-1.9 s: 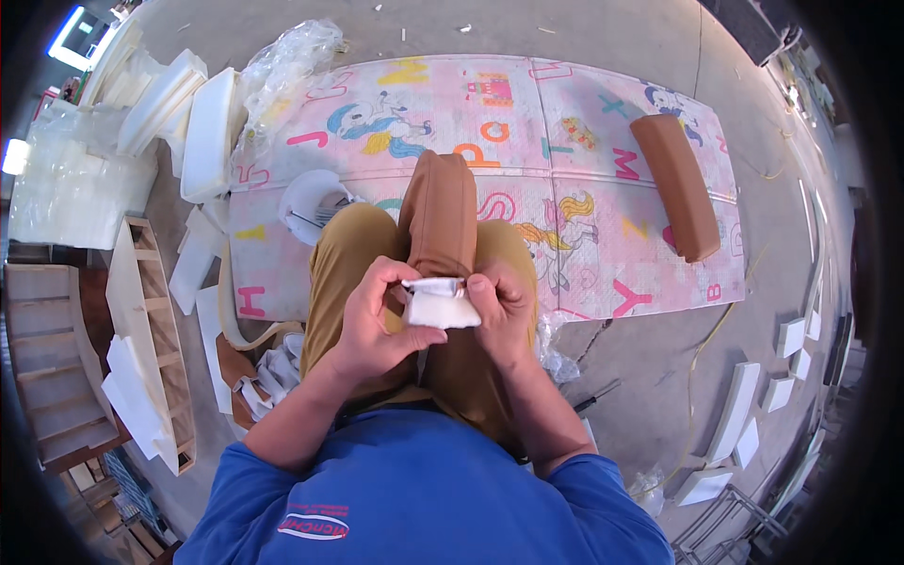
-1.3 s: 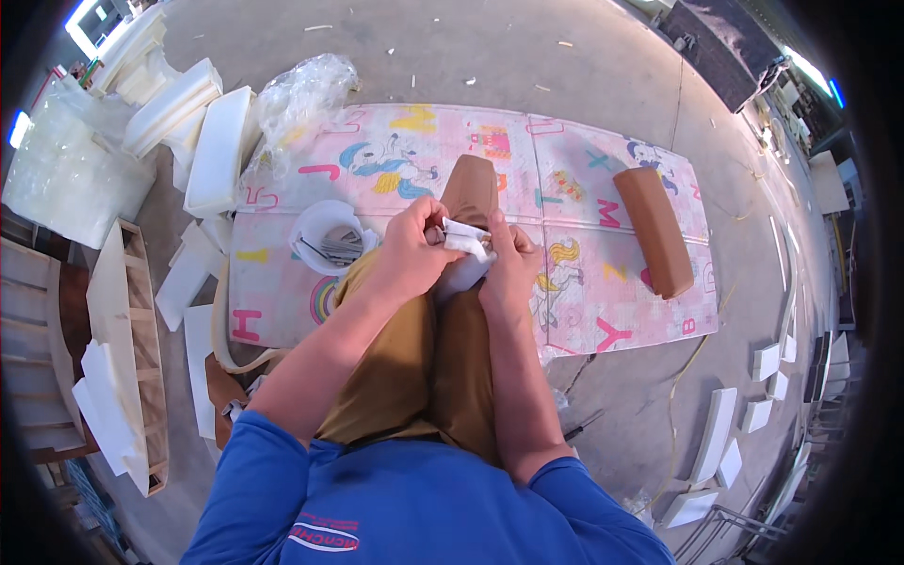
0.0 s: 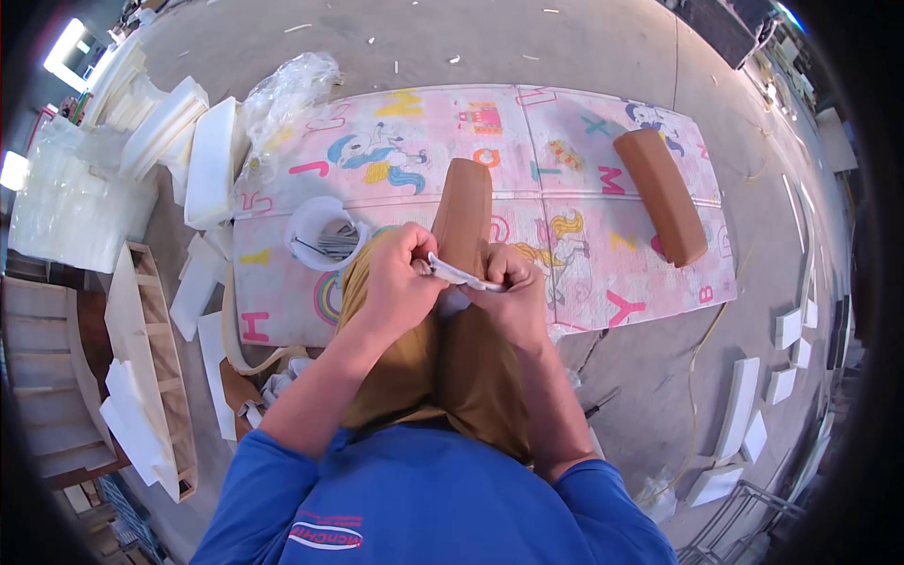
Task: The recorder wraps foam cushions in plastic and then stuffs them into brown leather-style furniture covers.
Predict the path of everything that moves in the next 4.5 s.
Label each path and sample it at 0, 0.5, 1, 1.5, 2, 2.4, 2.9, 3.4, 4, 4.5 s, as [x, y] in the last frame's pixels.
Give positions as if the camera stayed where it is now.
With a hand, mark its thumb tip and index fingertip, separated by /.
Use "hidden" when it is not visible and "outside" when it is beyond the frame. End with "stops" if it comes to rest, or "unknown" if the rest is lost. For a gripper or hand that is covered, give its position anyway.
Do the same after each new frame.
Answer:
brown leather-covered cushion: [460, 229] [455, 245] [448, 314] [462, 292] [459, 300] [462, 285] [407, 318] [423, 342] [445, 335] [465, 337]
left hand: [451, 270]/[430, 258] [456, 306]/[452, 307] [505, 398]/[518, 386] [437, 369]/[415, 310] [469, 334]/[443, 264] [452, 324]/[456, 264] [319, 350]/[357, 262] [359, 386]/[375, 305] [394, 382]/[409, 296] [434, 384]/[430, 308]
right hand: [464, 287]/[501, 288] [474, 295]/[496, 309] [523, 367]/[539, 332] [507, 330]/[510, 273] [513, 333]/[510, 277] [503, 328]/[498, 272] [511, 359]/[500, 306] [498, 319]/[494, 308] [543, 306]/[524, 315] [544, 325]/[527, 329]

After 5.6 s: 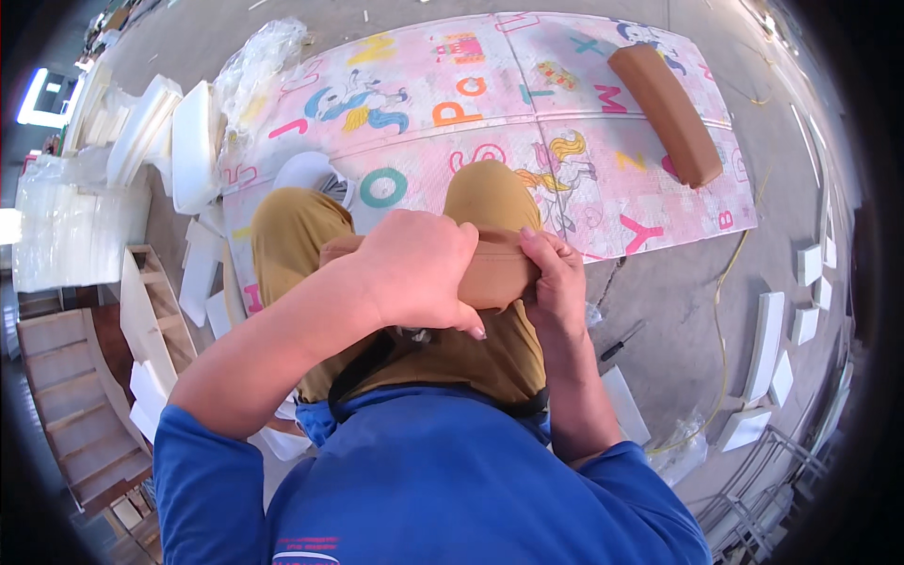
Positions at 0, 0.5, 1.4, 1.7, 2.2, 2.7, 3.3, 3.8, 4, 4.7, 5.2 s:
brown leather-covered cushion: [487, 268] [442, 267] [435, 259] [466, 240] [488, 285] [426, 253] [325, 206] [337, 190] [405, 198] [476, 147] [451, 146]
left hand: [458, 325]/[443, 251] [415, 310]/[391, 218] [500, 323]/[495, 201] [434, 269]/[425, 183] [466, 312]/[482, 237] [256, 325]/[138, 233] [161, 367]/[104, 252] [352, 95]/[301, 44] [444, 118]/[400, 78] [439, 202]/[441, 169] [416, 184]/[424, 178]
right hand: [534, 228]/[523, 252] [544, 233]/[534, 247] [568, 231]/[551, 234] [609, 248]/[598, 256] [598, 340]/[616, 244] [675, 276]/[659, 225] [716, 141]/[676, 97] [388, 284]/[397, 185] [398, 293]/[431, 196] [518, 222]/[523, 192] [497, 209]/[489, 192]

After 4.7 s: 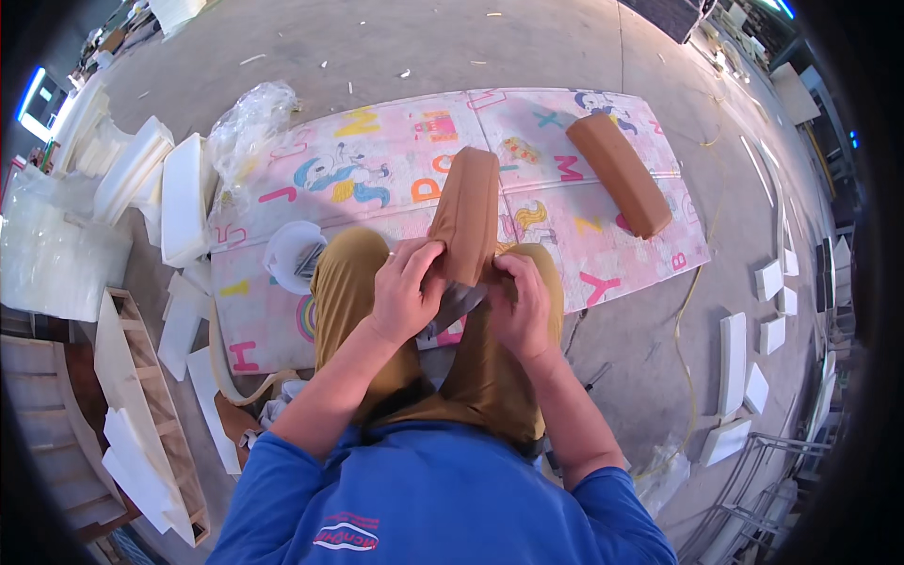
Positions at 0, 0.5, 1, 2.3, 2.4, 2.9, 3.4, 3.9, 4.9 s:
brown leather-covered cushion: [465, 226] [443, 224] [444, 219] [450, 218] [447, 215] [427, 216] [435, 257] [431, 257] [414, 347]
left hand: [434, 271]/[438, 244] [415, 256]/[421, 251] [452, 268]/[428, 244] [438, 246]/[436, 229] [451, 252]/[440, 228] [434, 284]/[412, 276] [464, 341]/[449, 342] [493, 402]/[501, 382] [402, 346]/[405, 318]
right hand: [497, 285]/[502, 261] [480, 275]/[474, 262] [487, 246]/[485, 251] [448, 271]/[482, 219] [447, 268]/[483, 211] [418, 267]/[454, 213] [481, 326]/[477, 255] [476, 308]/[511, 237] [446, 368]/[433, 317]

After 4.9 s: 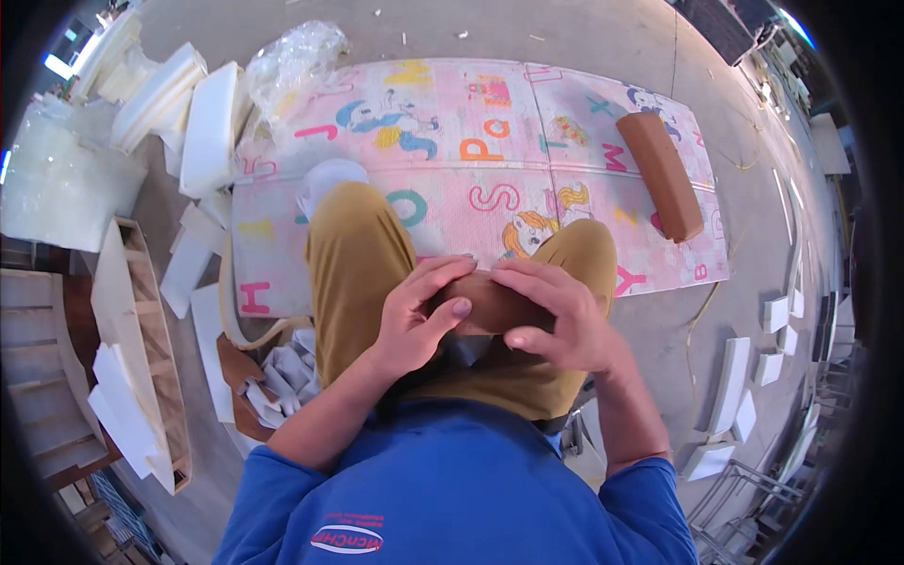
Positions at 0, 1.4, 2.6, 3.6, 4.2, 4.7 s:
brown leather-covered cushion: [477, 304] [507, 299] [478, 278] [439, 261] [505, 258] [579, 262]
left hand: [464, 301]/[471, 271] [466, 260]/[479, 270] [565, 305]/[551, 265] [532, 299]/[518, 224] [381, 201]/[351, 186] [468, 258]/[458, 164]
right hand: [507, 331]/[507, 273] [606, 295]/[582, 304] [596, 248]/[578, 256] [526, 309]/[558, 255] [603, 264]/[616, 240] [724, 337]/[718, 306]

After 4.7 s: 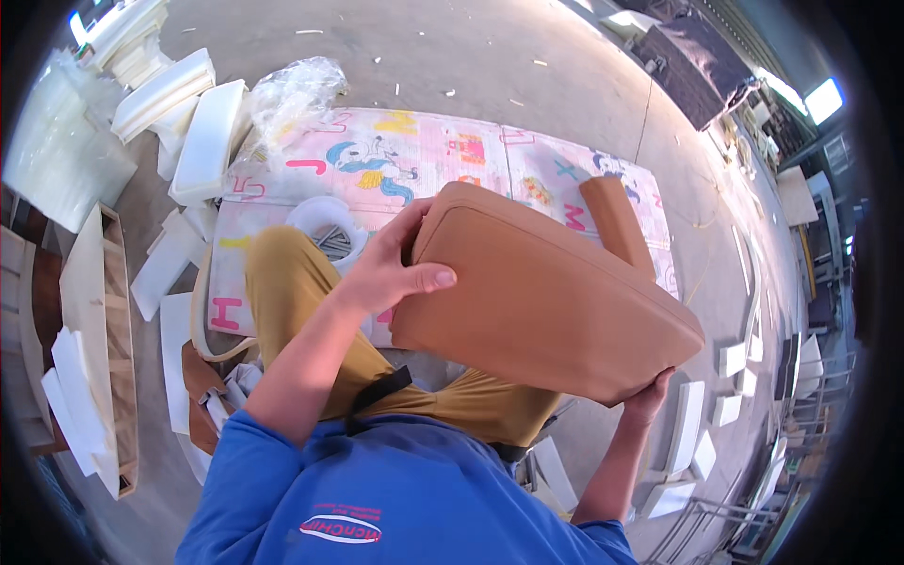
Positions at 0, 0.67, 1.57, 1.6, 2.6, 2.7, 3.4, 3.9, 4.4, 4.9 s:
brown leather-covered cushion: [537, 297] [457, 298] [465, 304] [465, 301] [468, 269] [468, 267] [493, 218] [499, 225] [493, 232] [490, 213]
left hand: [450, 275]/[446, 204] [462, 322]/[442, 270] [471, 357]/[436, 287] [472, 351]/[436, 283] [434, 326]/[441, 270] [434, 333]/[442, 273] [529, 182]/[490, 149] [472, 250]/[488, 222] [461, 241]/[472, 232] [500, 243]/[487, 229]
right hand: [672, 367]/[666, 342] [499, 274]/[473, 259] [513, 287]/[506, 255] [520, 285]/[508, 252] [467, 342]/[495, 293] [473, 340]/[491, 300] [503, 246]/[519, 210] [517, 264]/[523, 248] [510, 260]/[516, 247] [526, 222]/[511, 237]

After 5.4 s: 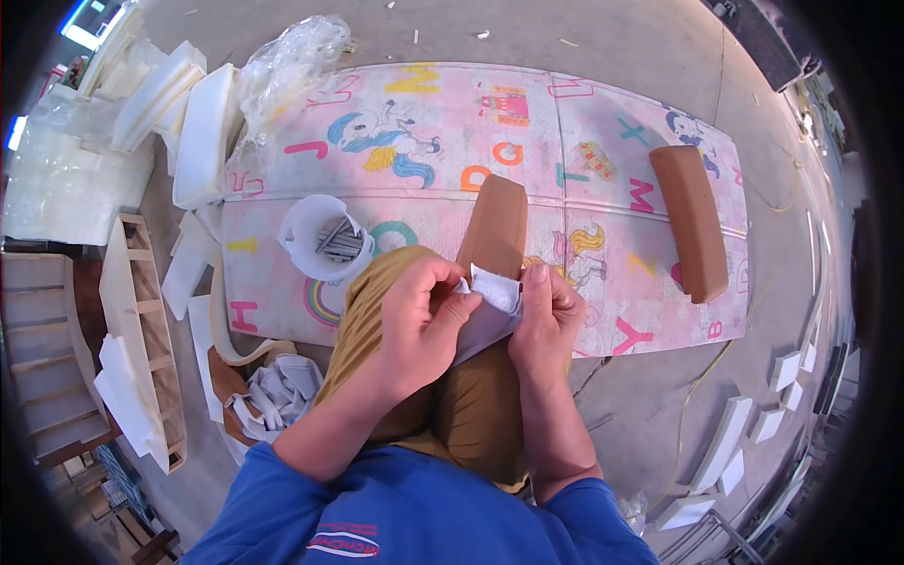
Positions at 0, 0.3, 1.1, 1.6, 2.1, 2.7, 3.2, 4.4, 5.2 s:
brown leather-covered cushion: [493, 243] [508, 245] [507, 285] [495, 292] [501, 320] [489, 336] [481, 339] [484, 350] [490, 348]
left hand: [482, 298]/[460, 284] [505, 309]/[479, 297] [516, 360]/[477, 365] [508, 372]/[475, 384] [487, 437]/[480, 434] [517, 311]/[527, 258] [492, 298]/[513, 248] [514, 296]/[531, 259] [512, 303]/[517, 246]
right hand: [542, 260]/[527, 306] [556, 272]/[541, 317] [478, 347]/[548, 281] [474, 347]/[536, 277] [532, 415]/[537, 406] [491, 433]/[496, 424] [497, 294]/[524, 305] [522, 316]/[518, 343] [553, 345]/[539, 345]

